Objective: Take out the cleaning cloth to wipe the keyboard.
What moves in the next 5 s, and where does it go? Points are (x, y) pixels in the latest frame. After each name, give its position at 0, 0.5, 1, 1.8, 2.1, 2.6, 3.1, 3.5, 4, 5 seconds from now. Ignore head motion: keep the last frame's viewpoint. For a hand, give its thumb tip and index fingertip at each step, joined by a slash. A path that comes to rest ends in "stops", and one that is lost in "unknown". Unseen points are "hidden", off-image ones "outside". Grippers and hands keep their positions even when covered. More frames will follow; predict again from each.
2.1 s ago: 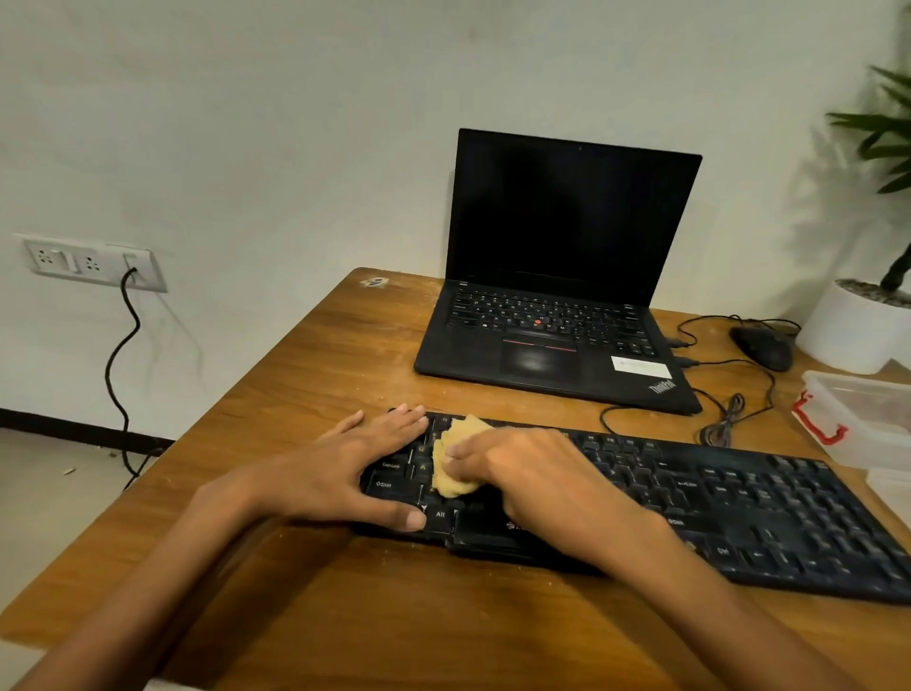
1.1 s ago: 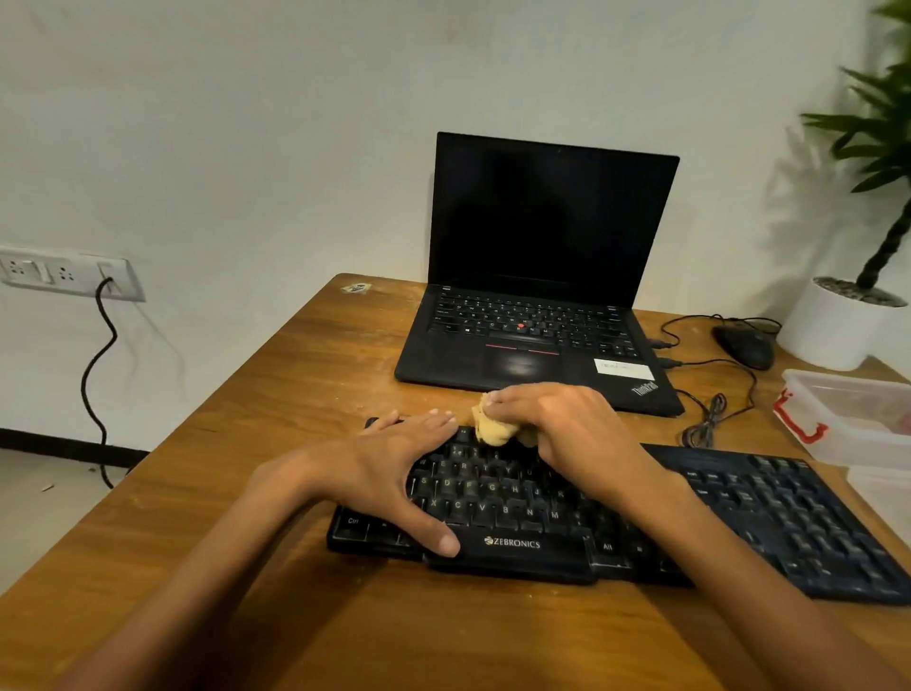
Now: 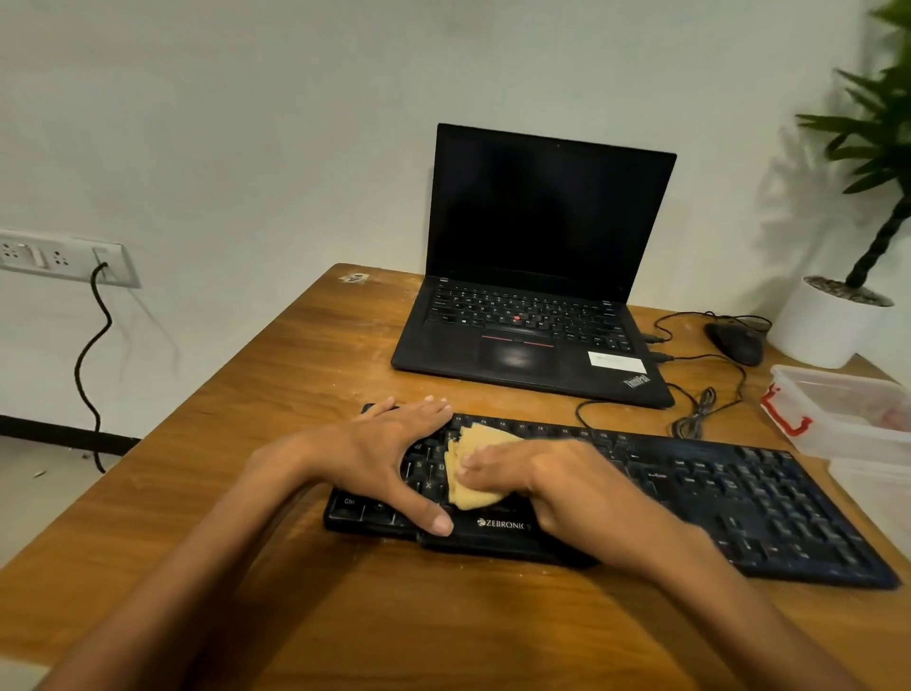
yellow cleaning cloth: (480, 464) (536, 470) (492, 487) (584, 532) (541, 518) (593, 509) (564, 451) (592, 440) (519, 437) (574, 443)
left hand: (450, 524)/(459, 399) (441, 524)/(463, 397) (437, 554)/(451, 403) (441, 553)/(454, 402) (484, 559)/(492, 415) (465, 549)/(489, 417) (506, 525)/(502, 400) (500, 524)/(503, 403) stops
right hand: (527, 481)/(459, 463) (582, 489)/(517, 466) (536, 513)/(472, 475) (610, 537)/(549, 515) (572, 535)/(509, 516) (637, 499)/(566, 507) (613, 496)/(557, 465) (616, 457)/(569, 430) (549, 467)/(499, 452) (614, 484)/(568, 453)

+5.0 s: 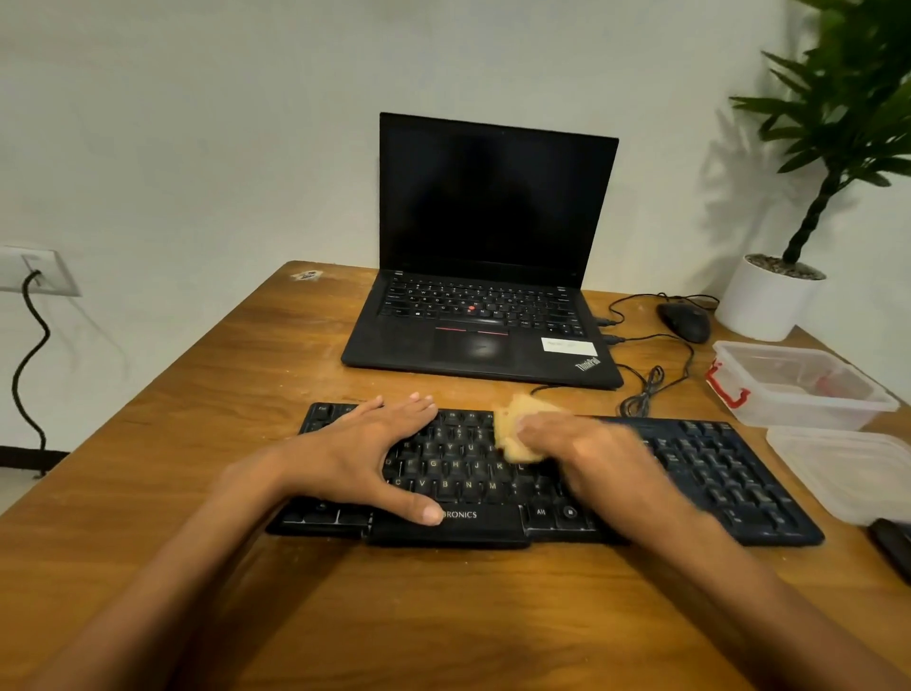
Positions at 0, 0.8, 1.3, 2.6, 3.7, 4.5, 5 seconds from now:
yellow cleaning cloth: (522, 429) (540, 466) (541, 452) (542, 416) (537, 545) (619, 482) (603, 495)
left hand: (444, 517)/(456, 396) (469, 529)/(476, 403) (463, 535)/(479, 405) (475, 523)/(490, 397) (480, 525)/(492, 402) (495, 553)/(504, 421) (496, 559)/(508, 421)
right hand: (562, 466)/(516, 439) (581, 485)/(514, 460) (591, 494)/(526, 462) (571, 427)/(528, 403) (578, 560)/(514, 547) (631, 498)/(581, 457) (640, 524)/(584, 491)

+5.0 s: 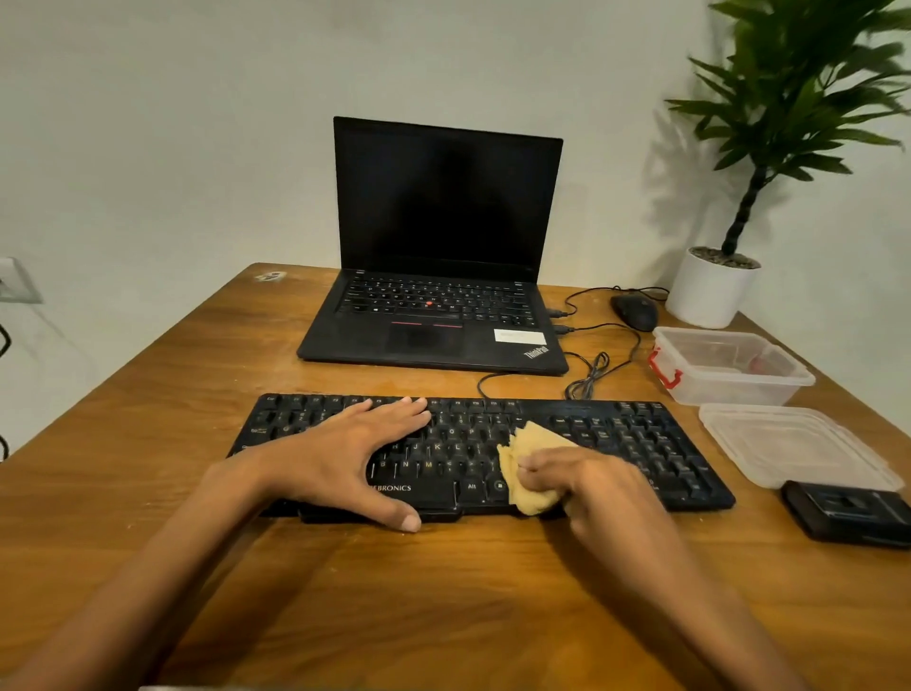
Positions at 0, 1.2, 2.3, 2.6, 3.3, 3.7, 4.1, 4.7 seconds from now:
yellow cleaning cloth: (534, 467) (502, 418) (573, 406) (627, 410) (574, 416) (603, 434) (621, 441) (613, 467)
left hand: (423, 524)/(447, 403) (478, 500)/(481, 384) (480, 499)/(479, 383) (481, 502)/(482, 388) (522, 506)/(526, 385) (523, 508)/(525, 385) (524, 510)/(526, 388) (546, 517)/(543, 394)
right hand: (567, 492)/(516, 465) (529, 414)/(483, 390) (592, 400)/(554, 380) (650, 404)/(611, 381) (599, 422)/(558, 391) (629, 432)/(578, 403) (646, 446)/(592, 405) (648, 500)/(592, 459)

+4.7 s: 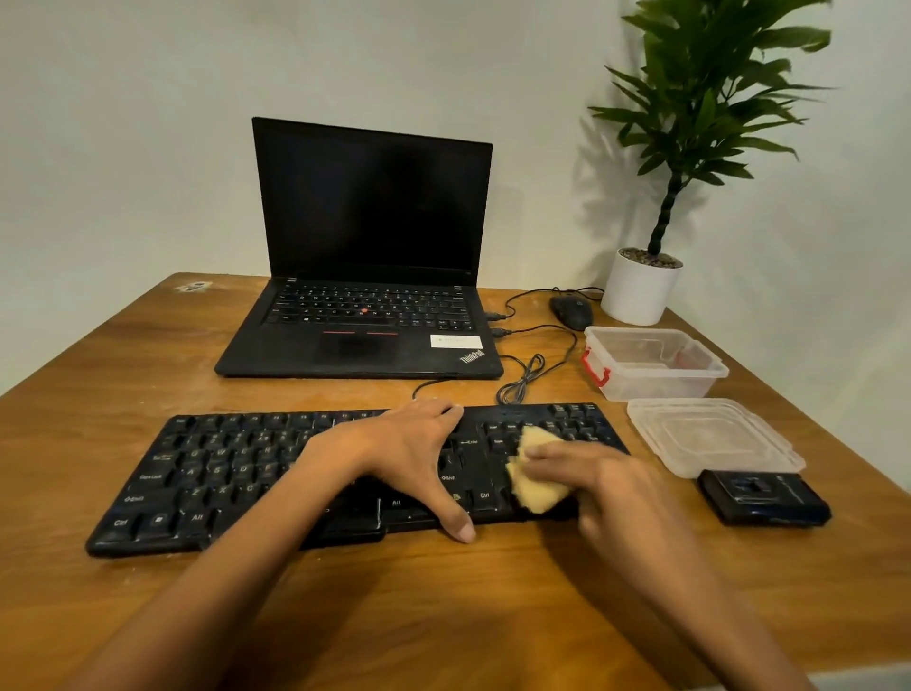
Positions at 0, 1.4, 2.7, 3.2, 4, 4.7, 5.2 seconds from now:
yellow cleaning cloth: (538, 470) (582, 454) (588, 402) (572, 406) (582, 411) (589, 477) (608, 468)
left hand: (472, 527)/(474, 399) (513, 523)/(506, 404) stops
right hand: (572, 501)/(517, 464) (611, 472)/(558, 441) (598, 392)/(578, 370) (599, 415)/(566, 381) (589, 418)/(553, 376) (619, 503)/(566, 451) (642, 488)/(600, 445)

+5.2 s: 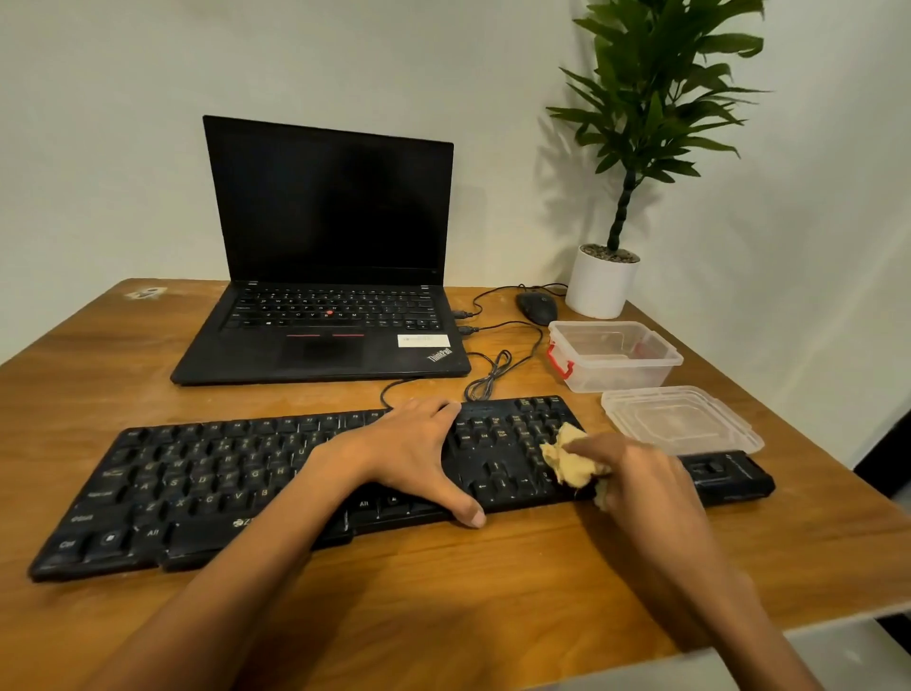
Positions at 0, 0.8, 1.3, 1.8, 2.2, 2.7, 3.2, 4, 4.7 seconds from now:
yellow cleaning cloth: (572, 457) (500, 435) (476, 429) (497, 412) (520, 413) (598, 431) (515, 500) (514, 475) (446, 444)
left hand: (483, 515)/(471, 396) (484, 519)/(471, 395) (482, 524)/(456, 396) (482, 523)/(453, 394) (481, 523)/(448, 393) (484, 522)/(459, 422) (485, 538)/(468, 426) (407, 508)/(402, 480) (434, 463)/(435, 403)
right hand: (605, 474)/(564, 435) (528, 442)/(481, 406) (510, 436)/(450, 411) (512, 413)/(476, 393) (531, 420)/(498, 392) (607, 445)/(576, 406) (538, 517)/(480, 481) (548, 489)/(491, 449) (440, 412)/(432, 411)

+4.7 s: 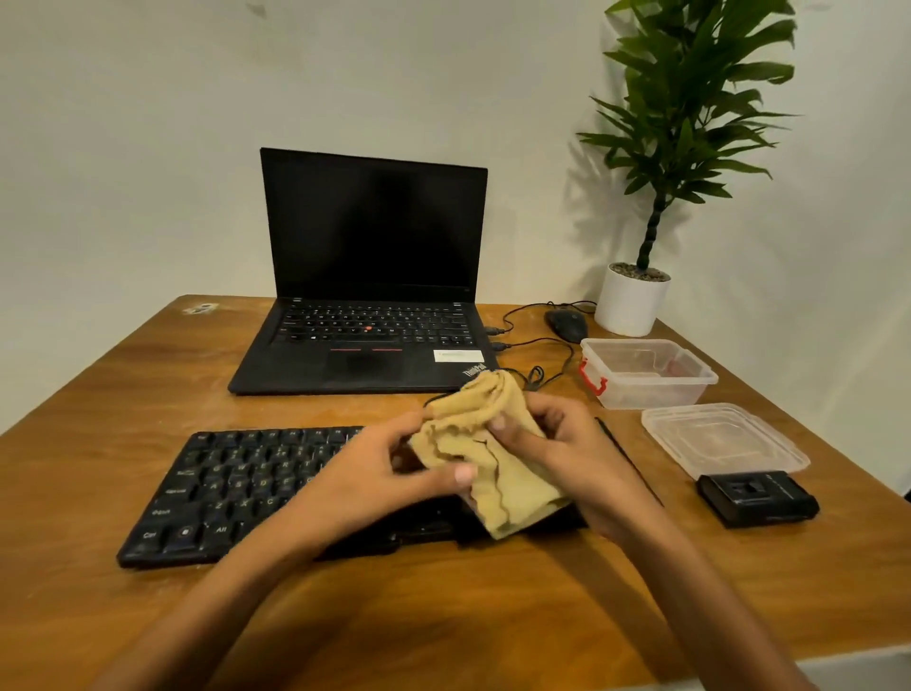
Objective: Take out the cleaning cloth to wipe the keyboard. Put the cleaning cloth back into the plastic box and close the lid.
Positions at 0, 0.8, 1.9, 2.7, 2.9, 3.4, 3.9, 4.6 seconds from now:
yellow cleaning cloth: (491, 453) (407, 467) (448, 465) (450, 451) (448, 448) (448, 449) (451, 451) (512, 405)
left hand: (484, 470)/(480, 414) (404, 414)/(401, 402) (436, 547)/(444, 442) (399, 431)/(396, 450) (398, 420)/(387, 443) (417, 424)/(374, 433) (423, 449)/(378, 441) (473, 402)/(456, 399)
right hand: (486, 423)/(475, 422) (360, 463)/(404, 427) (511, 506)/(465, 444) (488, 424)/(498, 436) (485, 413)/(499, 413) (484, 411)/(493, 399) (478, 440)/(491, 410) (549, 390)/(557, 372)

